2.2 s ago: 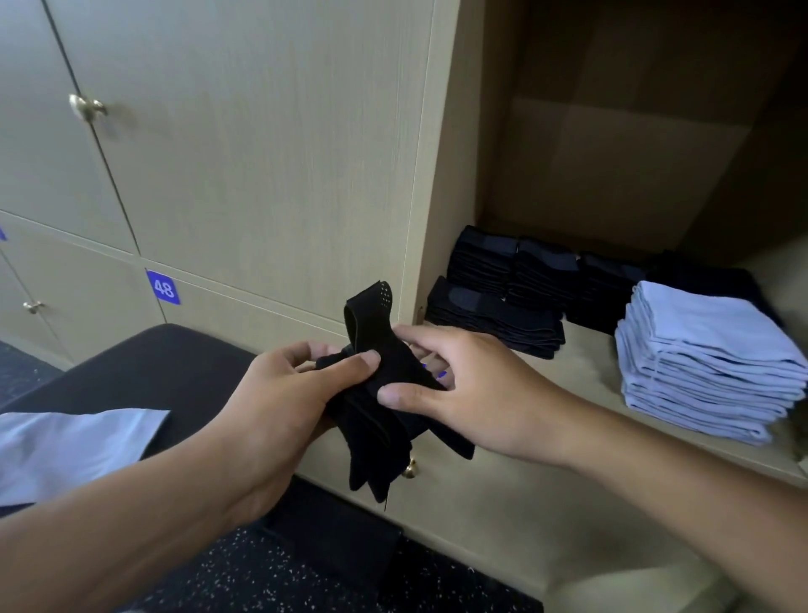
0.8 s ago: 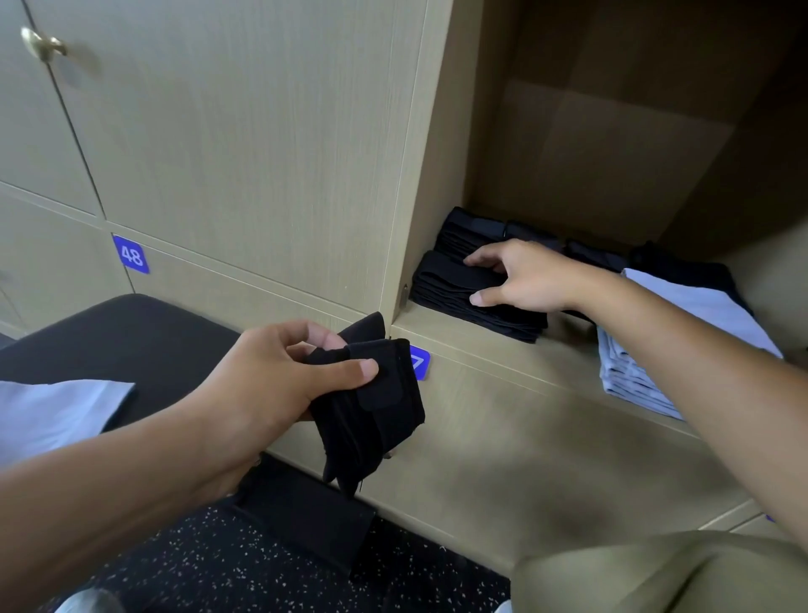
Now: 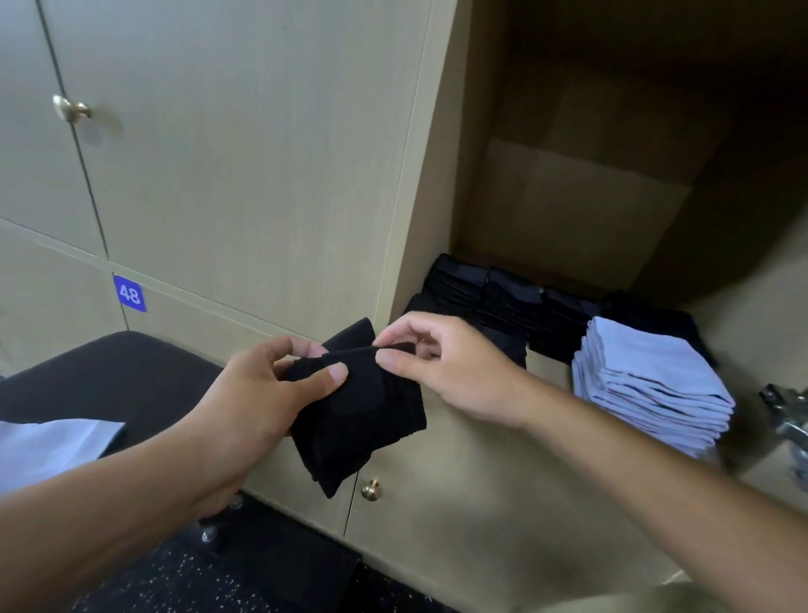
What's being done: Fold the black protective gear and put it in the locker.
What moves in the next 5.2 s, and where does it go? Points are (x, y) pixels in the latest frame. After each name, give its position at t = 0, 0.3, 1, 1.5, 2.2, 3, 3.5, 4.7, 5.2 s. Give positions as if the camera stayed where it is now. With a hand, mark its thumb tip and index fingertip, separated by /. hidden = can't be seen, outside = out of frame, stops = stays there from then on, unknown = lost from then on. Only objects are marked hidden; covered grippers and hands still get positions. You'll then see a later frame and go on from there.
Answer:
black wrap with velcro patch: (366, 398) (373, 396) (391, 339) (486, 287) (463, 254) (458, 266) stops
black protective sleeve: (331, 461) (342, 455) (371, 439) (373, 406) (364, 399) (370, 397) (377, 392) (417, 328) (458, 315)
left hand: (342, 370)/(335, 369) (353, 354)/(348, 356) (380, 345)/(388, 367) (393, 359)/(381, 364) (381, 362)/(374, 359) (384, 363)/(377, 357) (381, 373)/(372, 329) (409, 360)/(402, 341) (461, 344)/(455, 325)
right hand: (379, 356)/(377, 348) (383, 366)/(385, 363) (414, 325)/(411, 305) (512, 266)/(508, 260) (476, 262)/(476, 239) (464, 274)/(475, 268) (443, 288)/(436, 295) (464, 321)/(458, 315) (499, 328)/(488, 304)

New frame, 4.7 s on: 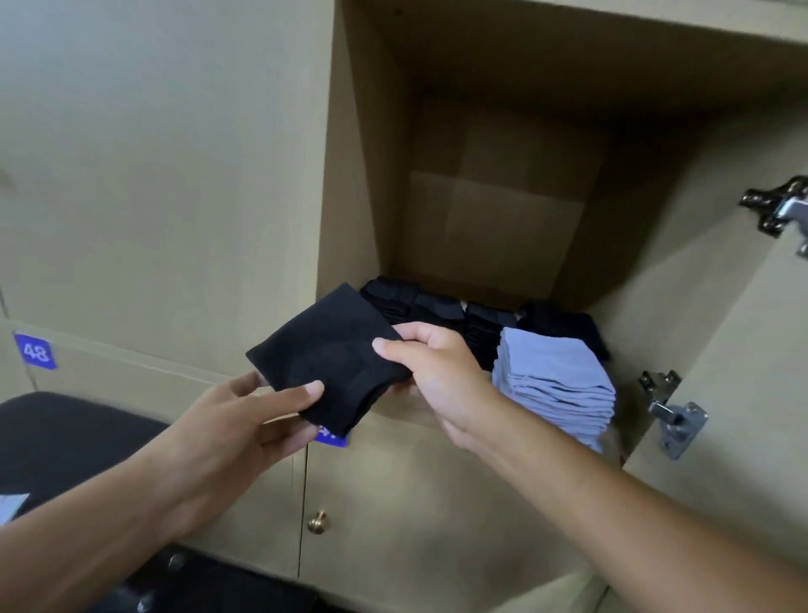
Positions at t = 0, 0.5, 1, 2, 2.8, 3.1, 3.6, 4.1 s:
black protective sleeve: (331, 358) (367, 341) (492, 279) (567, 271) (559, 303) (560, 310) (563, 316) (552, 319)
left hand: (319, 389)/(319, 371) (369, 368)/(366, 351) (422, 380)/(400, 368) (445, 395)/(435, 384) (452, 407)/(440, 396) (452, 409)/(440, 398) (446, 412)/(437, 402) (428, 410)/(419, 398)
right hand: (376, 346)/(372, 340) (402, 349)/(396, 328) (516, 257)/(544, 230) (578, 272)/(574, 247) (570, 306)/(575, 287) (581, 319)/(581, 300) (570, 305)/(580, 292) (533, 310)/(540, 302)

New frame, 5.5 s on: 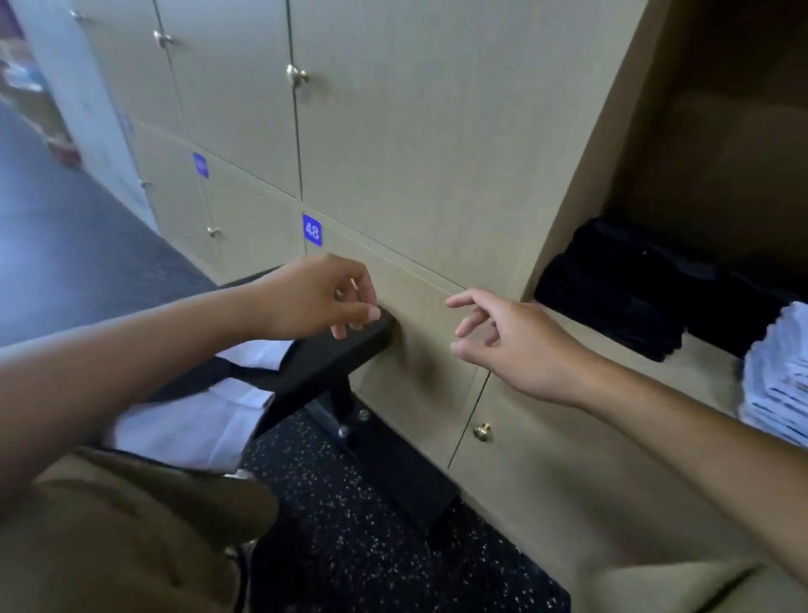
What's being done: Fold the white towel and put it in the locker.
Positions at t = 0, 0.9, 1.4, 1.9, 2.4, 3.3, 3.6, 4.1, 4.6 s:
white cloth sleeve with loose thread: (259, 353) (246, 344) (316, 289) (356, 299) (404, 345) (476, 328) (508, 324) (560, 306) (597, 256)
left hand: (376, 314)/(369, 313) (293, 338)/(288, 334) (328, 244)/(324, 248) (347, 213)/(354, 229) (324, 293)/(339, 302) (457, 301)/(442, 290) (511, 287)/(485, 292) (533, 238)/(546, 290) (533, 239)/(514, 224)
right hand: (451, 341)/(444, 305) (388, 359)/(381, 324) (397, 312)/(399, 290) (400, 368)/(403, 364) (461, 330)/(462, 329) (501, 306)/(493, 300) (520, 294)/(512, 299) (556, 257)/(548, 285) (630, 258)/(617, 233)

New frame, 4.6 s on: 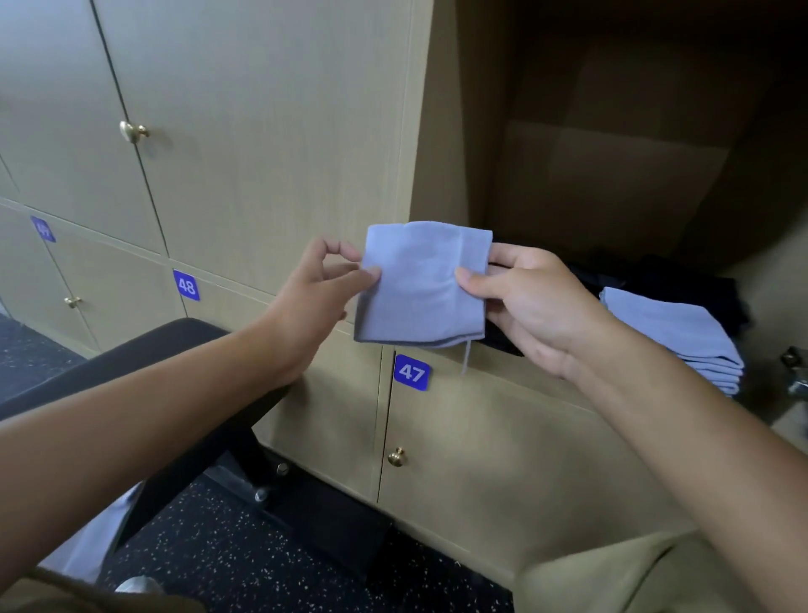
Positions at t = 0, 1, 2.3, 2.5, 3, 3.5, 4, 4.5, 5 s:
white cloth sleeve with loose thread: (423, 283) (639, 275) (659, 309) (630, 304) stops
white cloth sleeve with round pad: (88, 543) (88, 543) (88, 543) (88, 543) (88, 543) (88, 543) (33, 556) (78, 487) (121, 368)
left hand: (377, 273)/(358, 261) (609, 271)/(600, 248) (615, 298)/(614, 283) (579, 277)/(582, 268) (420, 283)/(419, 282) (211, 415)/(217, 391) (94, 514)/(116, 487) (119, 431)/(119, 416) (119, 313)/(101, 304)
right hand: (459, 278)/(448, 256) (678, 271)/(673, 253) (698, 294)/(690, 286) (650, 278)/(644, 278) (495, 291)/(492, 285) (335, 352)/(335, 344) (289, 373)/(292, 362) (277, 384)/(279, 376) (199, 365)/(217, 325)

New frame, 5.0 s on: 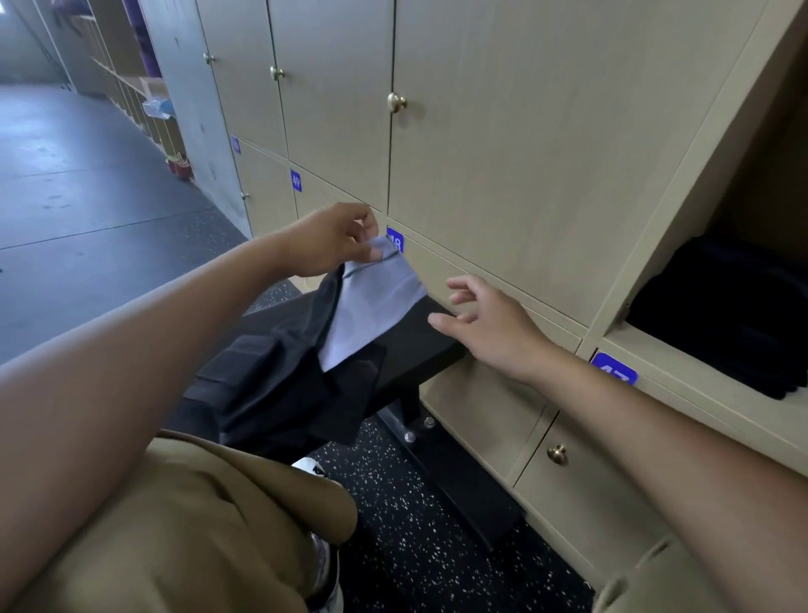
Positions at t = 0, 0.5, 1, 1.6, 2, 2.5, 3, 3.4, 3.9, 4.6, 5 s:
white cloth sleeve with round pad: (369, 301) (371, 262) (395, 230) (451, 297) (455, 303) (469, 289) (529, 290) (554, 293) (601, 278) (674, 307) (731, 286)
black wrist strap: (343, 404) (399, 457) (463, 517) (463, 517) (463, 517) (463, 517) (463, 517) (463, 517) (463, 517) (463, 517) hidden
bunch of black protective gear: (271, 373) (270, 371) (296, 376) (296, 376) (296, 376) (296, 376) (296, 376) hidden hidden hidden hidden
left hand: (377, 256)/(367, 247) (365, 196)/(353, 192) (360, 162)/(347, 166) (406, 234)/(398, 201) (417, 239)/(427, 220) (398, 276)/(412, 239) (480, 254)/(472, 195) (543, 264)/(531, 247) (549, 237)/(574, 255) (633, 256)/(614, 265) (686, 235)/(662, 231)
right hand: (431, 313)/(444, 282) (400, 235)/(404, 239) (402, 272)/(409, 260) (470, 290)/(467, 283) (488, 354)/(484, 331) (542, 313)/(548, 295) (566, 271)/(562, 263) (560, 266)/(555, 252) (576, 248)/(578, 237) (668, 270)/(684, 232) (740, 266)/(740, 278)

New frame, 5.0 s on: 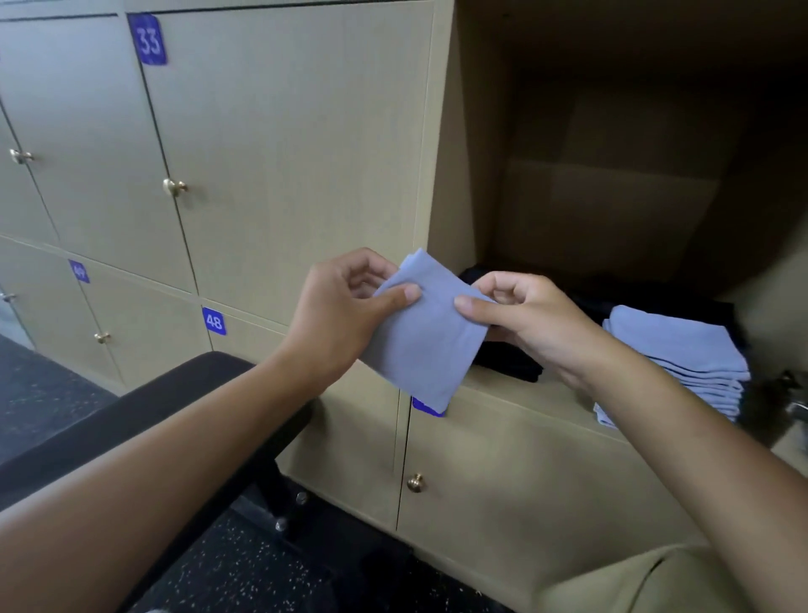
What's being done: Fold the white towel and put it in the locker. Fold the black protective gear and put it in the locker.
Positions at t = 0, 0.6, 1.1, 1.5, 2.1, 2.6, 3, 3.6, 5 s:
white cloth sleeve with round pad: (425, 331) (489, 297) (595, 282) (632, 284) (668, 305) (665, 328) (666, 326) (695, 332) hidden
left hand: (415, 288)/(400, 287) (468, 268)/(466, 249) (548, 274)/(524, 259) (578, 289)/(593, 266) (635, 302)/(632, 287) (645, 327)/(634, 322) (645, 328)/(632, 319) (505, 356)/(496, 362) (327, 468)/(315, 466)
right hand: (456, 303)/(462, 310) (499, 294)/(508, 274) (625, 262)/(658, 245) (670, 266)/(705, 261) (693, 316)/(702, 287) (697, 330)/(698, 323) (688, 327)/(696, 329) (570, 334)/(566, 332) (353, 595)/(351, 558)

